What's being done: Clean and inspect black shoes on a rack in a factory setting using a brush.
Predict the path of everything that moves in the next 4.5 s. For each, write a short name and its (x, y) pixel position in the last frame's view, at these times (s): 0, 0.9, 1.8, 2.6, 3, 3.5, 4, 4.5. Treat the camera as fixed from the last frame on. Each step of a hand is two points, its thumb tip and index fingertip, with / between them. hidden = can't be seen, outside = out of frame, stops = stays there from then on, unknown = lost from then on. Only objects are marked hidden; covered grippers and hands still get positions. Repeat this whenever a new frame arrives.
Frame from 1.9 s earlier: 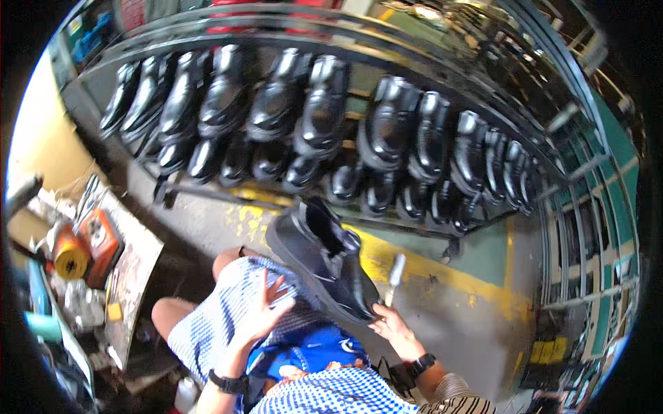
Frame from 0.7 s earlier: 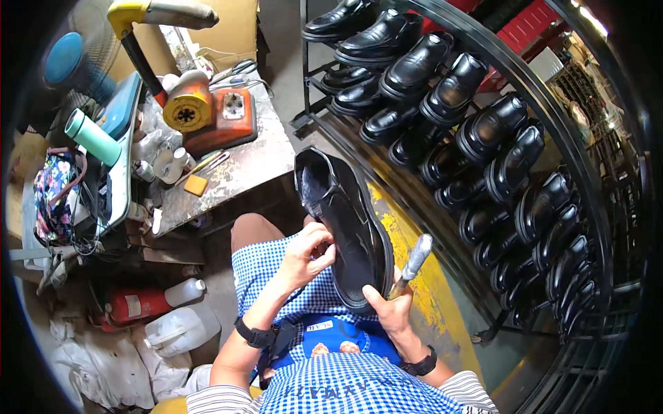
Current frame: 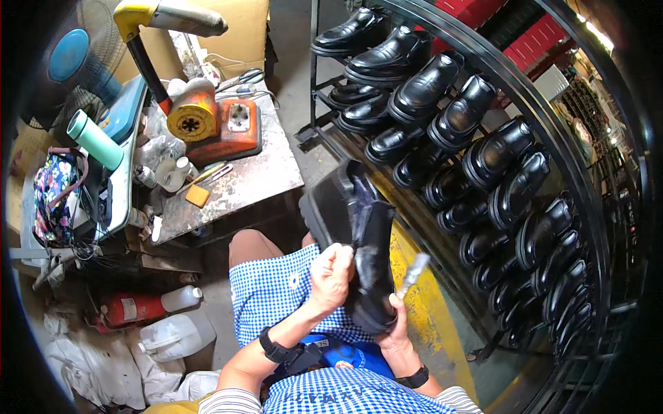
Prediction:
black leather shoe: (354, 240) (364, 240) (319, 158) (313, 189) (302, 133) (253, 78) (273, 102) (311, 236)
small brush with wooden handle: (411, 276) (424, 269) (365, 178) (374, 219) (347, 149) (292, 88) (313, 118) (378, 256)
left hand: (346, 249)/(348, 268) (333, 229)/(329, 216) (259, 242)/(266, 246) (255, 165)/(270, 181) (255, 243)/(261, 250) (260, 243)/(262, 250) (259, 244)/(260, 251) (252, 211)/(272, 197)
right hand: (393, 296)/(369, 288) (396, 299)/(383, 285) (347, 193)/(334, 196) (340, 250)/(336, 232) (329, 167)/(317, 170) (271, 95)/(266, 104) (300, 129)/(289, 138) (375, 281)/(378, 234)

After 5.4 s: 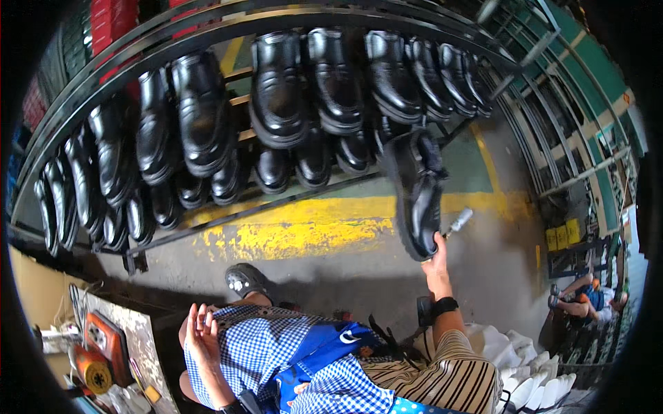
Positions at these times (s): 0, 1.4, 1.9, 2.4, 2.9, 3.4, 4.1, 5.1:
black leather shoe: (416, 194) (440, 133) stops
black leather shoe: (387, 132) (426, 137) (417, 225) (260, 280) (205, 312) (202, 320) (190, 297) (164, 317)
small brush with wooden handle: (456, 225) (446, 151) (449, 265) (350, 254) (290, 308) (284, 296) (288, 261) (173, 278)
left hand: (188, 319)/(192, 305) (146, 238)/(153, 236) (171, 288)/(177, 277) (265, 320)/(258, 307) (233, 320)/(222, 320) (219, 315)/(231, 326) (215, 328)/(209, 325) (211, 321)/(194, 315)
right hand: (436, 233)/(426, 226) (423, 144)/(418, 156) (424, 277)/(420, 274) (332, 294)/(338, 288) (278, 320)/(272, 296) (272, 320)/(268, 293) (265, 302)/(268, 285) (196, 322)/(199, 312)

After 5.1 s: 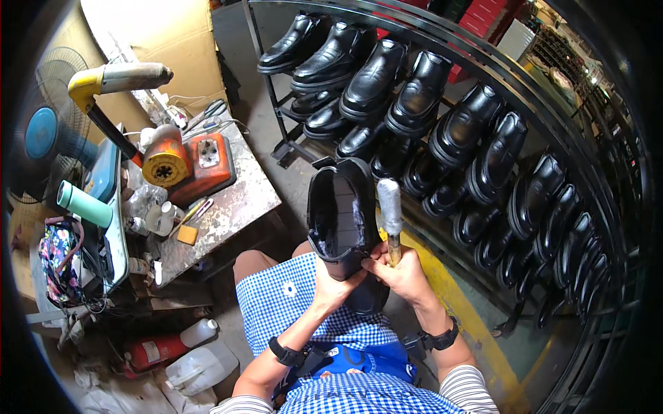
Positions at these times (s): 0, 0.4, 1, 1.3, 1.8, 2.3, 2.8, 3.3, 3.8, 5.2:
black leather shoe: (347, 230) (365, 242) (283, 196) (246, 155) (204, 107) (213, 104) (358, 244) (482, 348) (520, 330) hidden
small brush with wooden handle: (392, 219) (422, 193) (340, 183) (302, 134) (245, 80) (260, 78) (431, 266) (495, 375) (523, 362) (525, 282)
left hand: (365, 270)/(354, 252) (372, 274)/(358, 247) (283, 206)/(288, 202) (256, 211)/(263, 201) (278, 252)/(284, 248) (288, 251)/(297, 249) (352, 256)/(362, 248) (436, 318)/(446, 299) (402, 273)/(405, 265) (416, 281)/(421, 276)
right hand: (367, 261)/(374, 257) (393, 232)/(388, 240) (306, 225)/(319, 197) (270, 169)/(285, 152) (220, 106)/(227, 106) (227, 109)/(238, 108) (401, 309)/(406, 266) (472, 381)/(474, 367) (509, 355)/(514, 352) (503, 258)/(500, 254)

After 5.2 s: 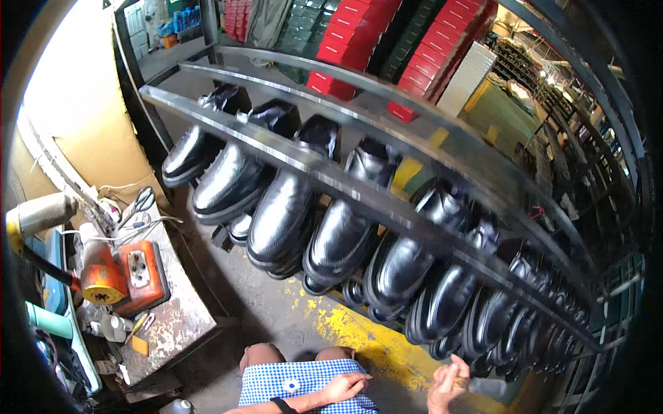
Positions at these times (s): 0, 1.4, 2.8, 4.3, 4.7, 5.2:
metal shoe rack: (373, 228) (454, 353) (529, 366) hidden hidden hidden
left hand: (365, 384)/(371, 376) (414, 175)/(405, 179) (541, 306)/(533, 303) unknown
right hand: (456, 364)/(454, 359) (523, 399)/(522, 390) unknown

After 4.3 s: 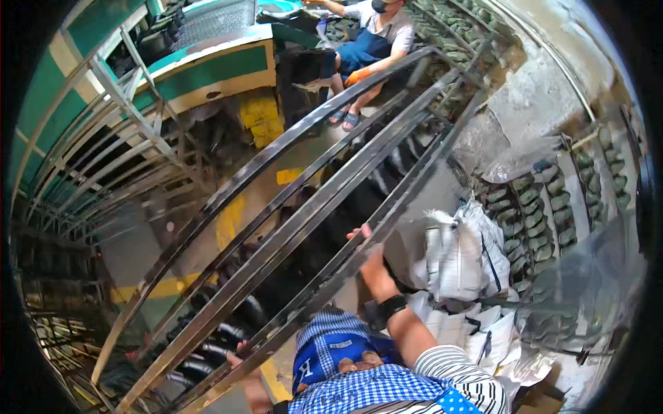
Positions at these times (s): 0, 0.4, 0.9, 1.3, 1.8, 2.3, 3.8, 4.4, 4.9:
small brush with wooden handle: hidden (434, 170) (476, 151) (488, 138) (472, 124) (470, 106) (420, 189) (470, 160) (471, 150)
metal shoe rack: (306, 238) (311, 215) (386, 170) (412, 141) (411, 111) (397, 94) (340, 121) stops
left hand: (224, 355)/(237, 348) (270, 280)/(285, 274) (337, 232)/(349, 231) (361, 203)/(368, 202) (333, 147)/(332, 153) (331, 123)/(332, 130) (405, 181)/(402, 188) (461, 150)/(464, 147) (461, 140)/(471, 133)
right hand: (365, 230)/(357, 233) (419, 169)/(411, 175) (465, 148)/(458, 152) (476, 137)/(471, 141) (463, 120)/(458, 124) (460, 103)/(454, 109) (474, 190)/(468, 192) (480, 129)/(484, 126) (480, 113)/(480, 108)

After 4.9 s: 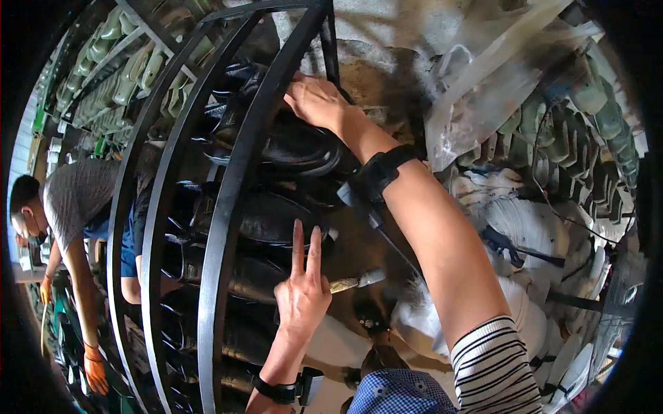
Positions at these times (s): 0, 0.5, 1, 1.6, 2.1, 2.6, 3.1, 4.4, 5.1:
right hand: (286, 94)/(273, 85) (282, 97)/(292, 98) (287, 107)/(290, 110) (277, 102)/(280, 106) (293, 109)/(299, 105) (281, 105)/(286, 103) (284, 112)/(287, 109) (275, 98)/(285, 93) (295, 95)/(294, 95)

